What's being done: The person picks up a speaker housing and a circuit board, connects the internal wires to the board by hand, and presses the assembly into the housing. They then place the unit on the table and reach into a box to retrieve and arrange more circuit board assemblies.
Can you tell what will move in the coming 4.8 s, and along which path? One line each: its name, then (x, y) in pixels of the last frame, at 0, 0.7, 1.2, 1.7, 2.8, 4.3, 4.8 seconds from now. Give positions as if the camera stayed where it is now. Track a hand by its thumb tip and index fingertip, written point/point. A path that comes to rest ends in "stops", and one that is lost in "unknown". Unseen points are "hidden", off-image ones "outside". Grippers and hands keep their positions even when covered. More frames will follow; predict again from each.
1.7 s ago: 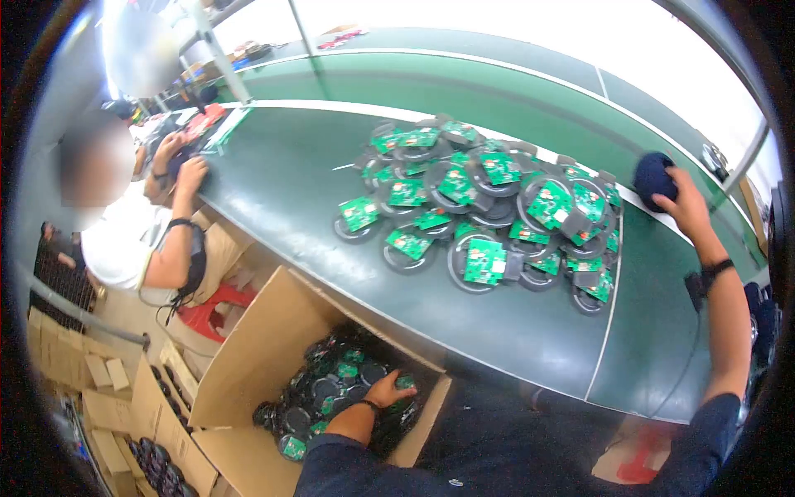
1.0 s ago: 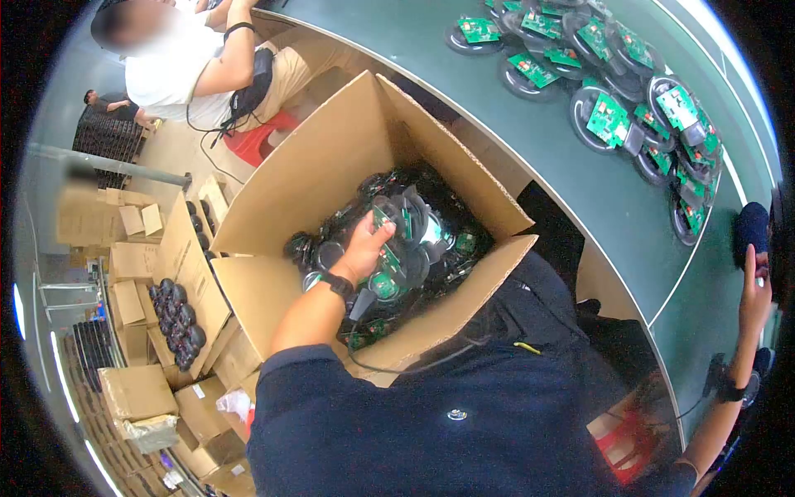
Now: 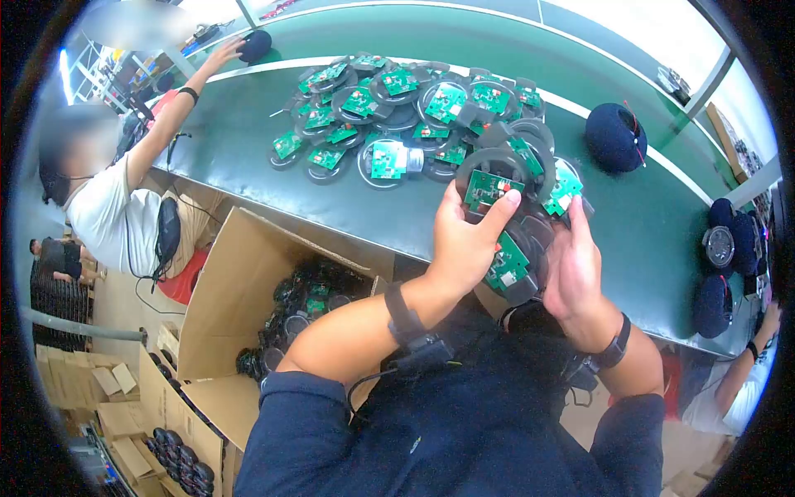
bunch of circuit board assemblies: (512, 205) (482, 198) (483, 234) (479, 233) (448, 222) (484, 232) (504, 209)
green circuit board on round cover: (559, 186) (558, 167) (554, 118) (425, 150) (485, 215) hidden hidden
green circuit board on round cover: (492, 184) (456, 168) (484, 203) (486, 210) (428, 174) (352, 82) (361, 81)
green circuit board on round cover: hidden hidden hidden hidden hidden (484, 233) (499, 209)
left hand: (517, 190)/(502, 174) (468, 172)/(463, 168) (494, 223)/(483, 185) (497, 235)/(489, 185) (423, 183)/(448, 188) (360, 79)/(344, 75) (492, 237)/(501, 160)
right hand: (576, 197)/(545, 183) (572, 171)/(555, 166) (531, 133)/(546, 98) (455, 152)/(417, 141) (497, 259)/(497, 221) (506, 241)/(491, 224) (529, 218)/(508, 205)

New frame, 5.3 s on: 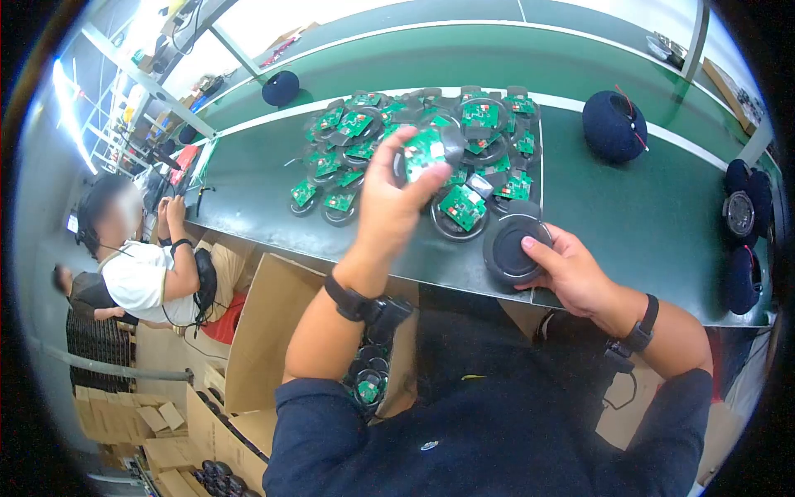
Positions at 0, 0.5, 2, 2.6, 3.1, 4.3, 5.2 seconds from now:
navy fabric speaker housing: (615, 125) (615, 125) (615, 125) (612, 126) (602, 227) stops
bunch of circuit board assemblies: (518, 248) (529, 260) (470, 187) (470, 187) (470, 187) hidden hidden
green circuit board on round cover: (429, 149) (439, 133) stops
green circuit board on round cover: (482, 117) (482, 117) (482, 117) (484, 129) (570, 238) (559, 201) (593, 191)
left hand: (446, 170)/(417, 131) (461, 191)/(443, 156) (474, 281)/(462, 275) (491, 135)/(459, 104) (571, 239)/(553, 190) (556, 206)/(528, 162) (590, 203)/(559, 150)
right hand: (528, 236)/(513, 232) (542, 253)/(525, 246) (545, 154)/(513, 124) (616, 150)/(629, 120) (657, 251)/(667, 197) (615, 202)/(606, 194) (619, 217)/(620, 212)

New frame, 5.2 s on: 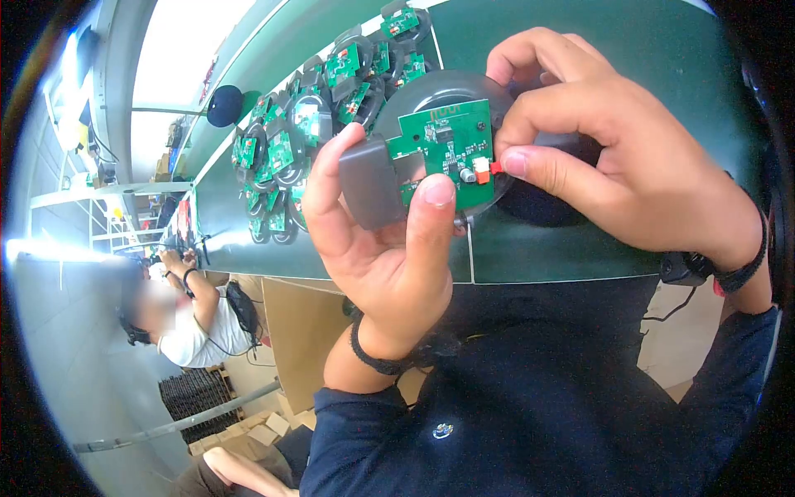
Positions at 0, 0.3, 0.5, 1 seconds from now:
left hand: (432, 184)/(330, 130) (454, 190)/(341, 138) (450, 184)/(335, 137) (469, 203)/(356, 170)

